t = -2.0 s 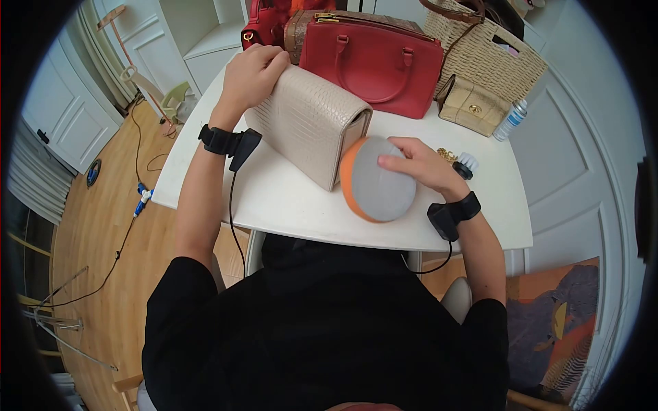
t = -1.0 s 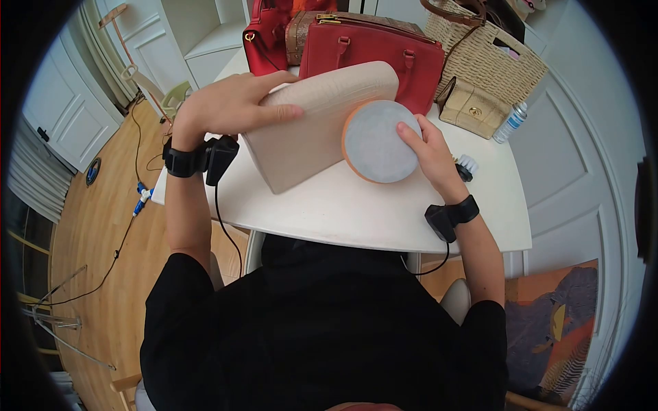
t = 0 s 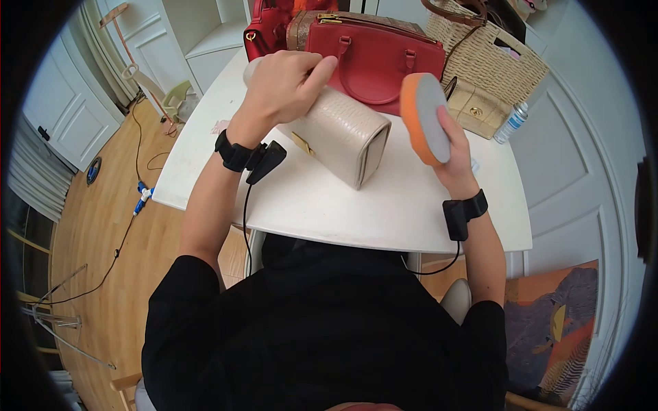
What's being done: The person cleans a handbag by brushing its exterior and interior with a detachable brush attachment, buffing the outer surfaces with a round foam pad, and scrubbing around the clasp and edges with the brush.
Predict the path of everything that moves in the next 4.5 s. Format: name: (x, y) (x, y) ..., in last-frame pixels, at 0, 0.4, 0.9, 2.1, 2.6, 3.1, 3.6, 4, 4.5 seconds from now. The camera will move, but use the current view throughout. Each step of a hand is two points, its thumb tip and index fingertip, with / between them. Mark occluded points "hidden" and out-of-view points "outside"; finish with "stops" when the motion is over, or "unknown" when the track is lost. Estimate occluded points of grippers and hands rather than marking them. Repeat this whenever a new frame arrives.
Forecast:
cream crocodile-pattern handbag: (329, 125) (324, 119) (313, 111) stops
round orange and gray foam pad: (426, 118) (396, 139) (398, 140) (392, 156) (386, 154) (403, 117) (403, 128) (390, 140) (411, 115)
left hand: (331, 63)/(313, 80) (327, 66)/(316, 72) (309, 57)/(295, 68) stops
right hand: (436, 109)/(415, 103) (401, 131)/(392, 133) (410, 121)/(407, 120) (395, 147)/(400, 139) (390, 144)/(392, 141) (423, 109)/(412, 108) (405, 125)/(411, 122) (398, 130)/(394, 128) (431, 103)/(418, 105)

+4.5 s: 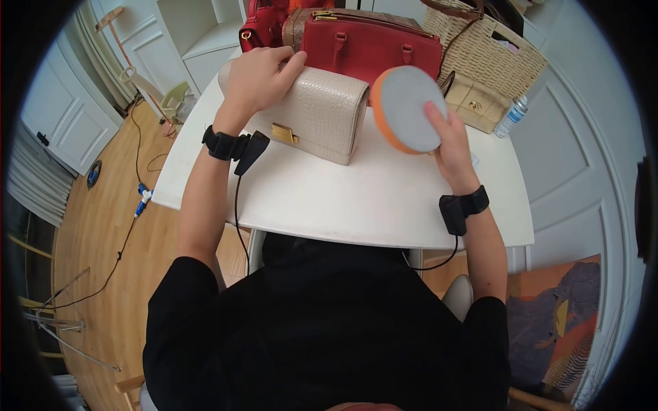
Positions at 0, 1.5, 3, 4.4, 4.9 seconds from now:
cream crocodile-pattern handbag: (307, 110) (308, 109) (312, 114) (310, 143) (328, 141)
round orange and gray foam pad: (408, 110) (387, 151) (417, 108) (392, 120) (396, 110)
left hand: (302, 56)/(292, 65) (302, 56)/(292, 64) (306, 107)/(303, 72) (338, 113)/(360, 111) (310, 73)/(304, 77)
right hand: (428, 98)/(415, 100) (392, 142)/(403, 126) (442, 97)/(438, 89) (399, 116)/(396, 120) (407, 110)/(404, 112)

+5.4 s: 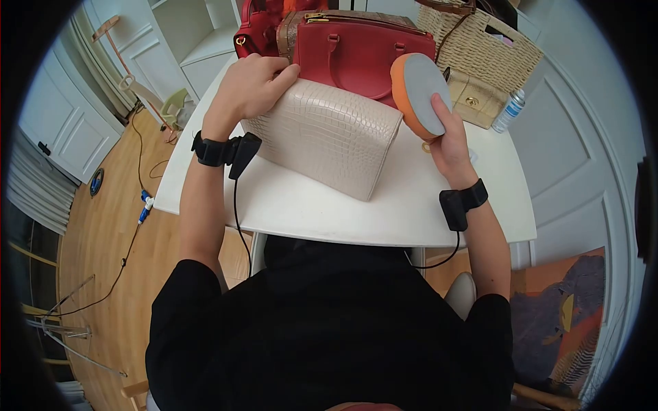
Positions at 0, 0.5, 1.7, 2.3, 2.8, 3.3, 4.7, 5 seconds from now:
cream crocodile-pattern handbag: (322, 135) (295, 115) (295, 117) (294, 116) (295, 116) (295, 116) (311, 114) (311, 122)
round orange and gray foam pad: (421, 97) (391, 122) (392, 121) (395, 117) (402, 113) (390, 153) (401, 104) (382, 112)
left hand: (295, 68)/(280, 78) (263, 59)/(254, 67) (263, 60)/(256, 67) (264, 61)/(257, 67) (264, 60)/(255, 67) (263, 59)/(256, 66) (290, 76)/(268, 83) (302, 112)/(314, 70)
right hand: (437, 91)/(423, 88) (393, 122)/(389, 124) (404, 113)/(397, 106) (411, 107)/(401, 105) (416, 107)/(409, 104) (393, 141)/(398, 136) (424, 97)/(420, 97) (397, 116)/(403, 103)

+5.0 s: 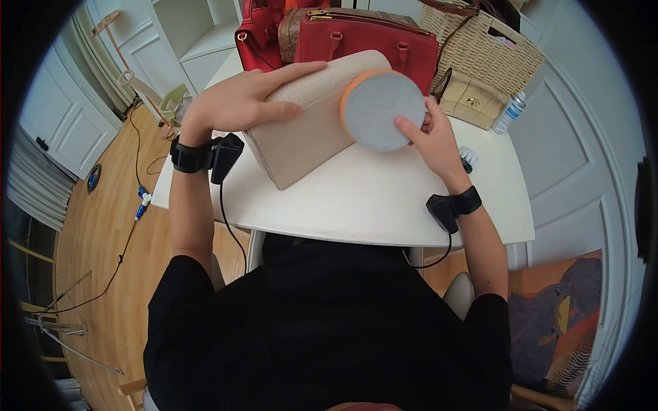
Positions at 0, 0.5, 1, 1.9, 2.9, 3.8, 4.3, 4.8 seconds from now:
cream crocodile-pattern handbag: (311, 120) (314, 120) (321, 124) (324, 127) (324, 128) (320, 133) (322, 133) (317, 131)
round orange and gray foam pad: (382, 111) (403, 111) (366, 151) (377, 128) (407, 99) (410, 99) (388, 143) (383, 177)
left hand: (302, 110)/(314, 68) (305, 93)/(324, 73) (318, 83)/(340, 76) (324, 91)/(349, 92) (328, 108)/(340, 107) (332, 102)/(336, 110) (335, 95)/(340, 103) (322, 88)/(325, 97)
right hand: (398, 116)/(403, 103) (413, 104)/(420, 100) (382, 141)/(373, 133) (392, 129)/(395, 114) (422, 105)/(432, 89) (434, 96)/(424, 91) (406, 124)/(400, 119) (392, 162)/(390, 156)

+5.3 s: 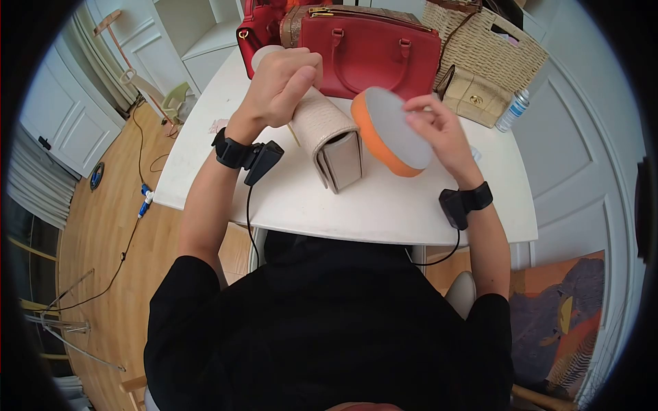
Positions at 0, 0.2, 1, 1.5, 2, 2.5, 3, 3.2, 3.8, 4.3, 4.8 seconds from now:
cream crocodile-pattern handbag: (316, 122) (320, 117) (319, 108) (319, 107) (319, 107) (318, 112) (308, 106) (308, 103) (305, 104) (306, 102) (300, 103)
round orange and gray foam pad: (392, 132) (390, 156) (405, 100) (399, 136) (411, 114) (424, 103) (427, 90) (418, 94) (420, 96) (405, 103) (395, 109)
left hand: (310, 73)/(307, 86) (312, 60)/(313, 77) (317, 55)/(303, 63) (317, 58)/(304, 65) (316, 57)/(305, 63) (329, 94)/(320, 65) (336, 88)/(303, 65) (332, 84)/(303, 61) (331, 81)/(306, 57) (331, 80)/(305, 56) (281, 87)/(267, 70)
right hand: (410, 112)/(403, 109) (393, 145)/(391, 144) (414, 101)/(416, 91) (399, 139)/(409, 116) (417, 111)/(427, 95) (442, 91)/(432, 87) (428, 100)/(426, 91) (421, 101)/(420, 96) (420, 106)/(414, 100) (404, 117)/(399, 115) (399, 117)/(398, 115)

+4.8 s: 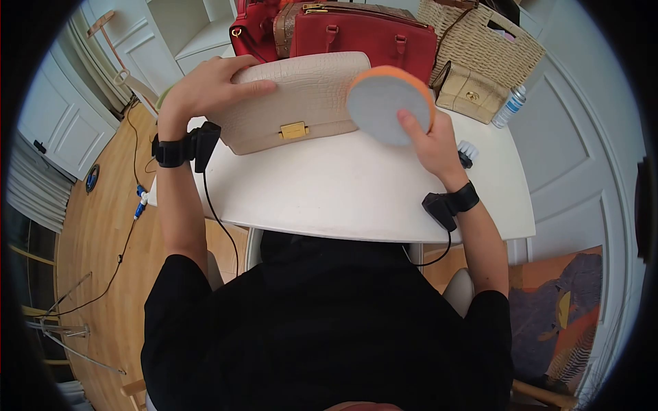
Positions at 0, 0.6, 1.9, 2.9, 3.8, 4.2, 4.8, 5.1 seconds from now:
cream crocodile-pattern handbag: (293, 102) (294, 120) (310, 133) (321, 131) (318, 123) (320, 122) (319, 116) (324, 115)
round orange and gray foam pad: (390, 106) (391, 99) (367, 128) (372, 139) (347, 163) (332, 179) (372, 126) (357, 148)
left hand: (274, 86)/(259, 68) (270, 120)/(310, 79) (313, 122)/(346, 94) (330, 103)/(362, 101) (325, 102)/(360, 92) (323, 101)/(356, 91) (321, 130)/(353, 82) (302, 157)/(337, 79)
right hand: (394, 115)/(393, 112) (398, 110)/(395, 102) (379, 133)/(378, 116) (372, 145)/(378, 119) (355, 167)/(367, 148) (350, 174)/(355, 151) (380, 128)/(388, 109) (373, 140)/(379, 121)

